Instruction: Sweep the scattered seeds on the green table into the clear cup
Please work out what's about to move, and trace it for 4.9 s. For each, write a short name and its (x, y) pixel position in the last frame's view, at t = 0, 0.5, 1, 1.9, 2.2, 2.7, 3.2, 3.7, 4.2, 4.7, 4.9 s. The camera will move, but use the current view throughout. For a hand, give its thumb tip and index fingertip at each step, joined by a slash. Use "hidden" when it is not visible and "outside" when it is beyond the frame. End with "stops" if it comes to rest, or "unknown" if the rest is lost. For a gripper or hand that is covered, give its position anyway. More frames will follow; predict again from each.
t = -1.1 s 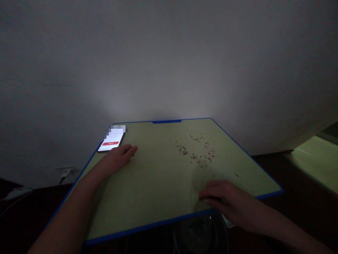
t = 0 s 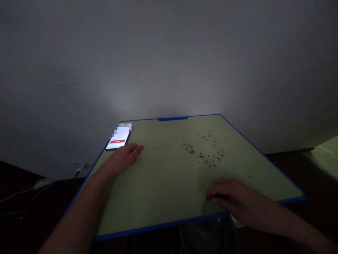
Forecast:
clear plastic scraper: (209, 206) (239, 148) (217, 146) (200, 143) (186, 138) (163, 147) (174, 151) (170, 161) (169, 161) (164, 165) (171, 163)
small dark seeds: (203, 150) (203, 150) (202, 149) (197, 153) (195, 154) (187, 149) (194, 154) (203, 145) (204, 146) (201, 149) (205, 146)
left hand: (143, 147)/(139, 156) (144, 148)/(138, 159) (143, 150)/(140, 158) (144, 150)/(139, 161) (144, 151)/(139, 161) (139, 146)/(135, 156) (136, 143)/(134, 153) stops
right hand: (215, 201)/(207, 200) (239, 145)/(237, 144) (219, 141)/(217, 139) (204, 140)/(202, 139) (189, 135)/(187, 133) (163, 143)/(161, 143) (172, 147)/(168, 146) (171, 156)/(167, 152) (172, 155)/(166, 152) (166, 156)/(162, 155) (173, 155)/(169, 153)

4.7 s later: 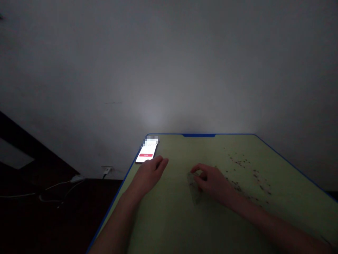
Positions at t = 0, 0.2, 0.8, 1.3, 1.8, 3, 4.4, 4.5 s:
clear plastic scraper: (194, 187) (202, 186) (219, 176) (221, 180) (207, 180) (209, 188) (174, 160) (170, 163)
small dark seeds: (243, 179) (248, 175) (234, 183) (234, 181) (241, 170) (242, 173) stops
right hand: (197, 178)/(191, 174) (205, 178)/(199, 174) (221, 167)/(216, 163) (222, 171)/(216, 167) (209, 170)/(203, 167) (210, 177)/(203, 176) (177, 158)/(173, 160) (177, 164)/(171, 165)

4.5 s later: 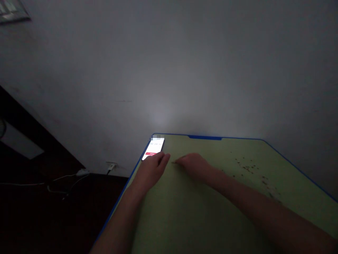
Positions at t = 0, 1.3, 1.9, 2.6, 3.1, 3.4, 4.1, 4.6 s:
clear plastic scraper: (176, 163) (197, 169) (219, 217) (200, 218) (244, 225) (226, 186) (231, 186) (225, 183)
small dark seeds: (250, 175) (250, 175) (250, 175) (250, 175) (250, 175) (255, 169) (243, 179) (248, 171)
left hand: (169, 156)/(165, 165) (172, 157)/(168, 166) (173, 158)/(169, 167) (175, 158)/(171, 167) stops
right hand: (182, 165)/(177, 166) (206, 171)/(196, 171) (232, 220)/(215, 224) (208, 214)/(198, 226) (255, 220)/(240, 225) (237, 185)/(222, 186) (242, 187)/(226, 185) (236, 186)/(222, 182)

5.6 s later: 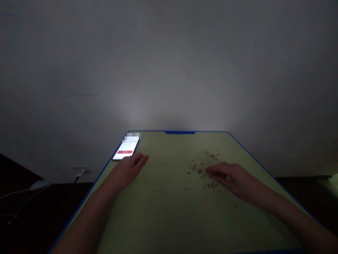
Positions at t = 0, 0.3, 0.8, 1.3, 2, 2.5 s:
clear plastic scraper: (207, 177) (209, 186) (199, 178) (205, 182) (202, 195) (237, 185)
right hand: (212, 177)/(203, 174) (216, 186)/(206, 183) (206, 178)/(197, 175) (213, 183)/(203, 178) (211, 195)/(200, 197) (242, 184)/(234, 178)

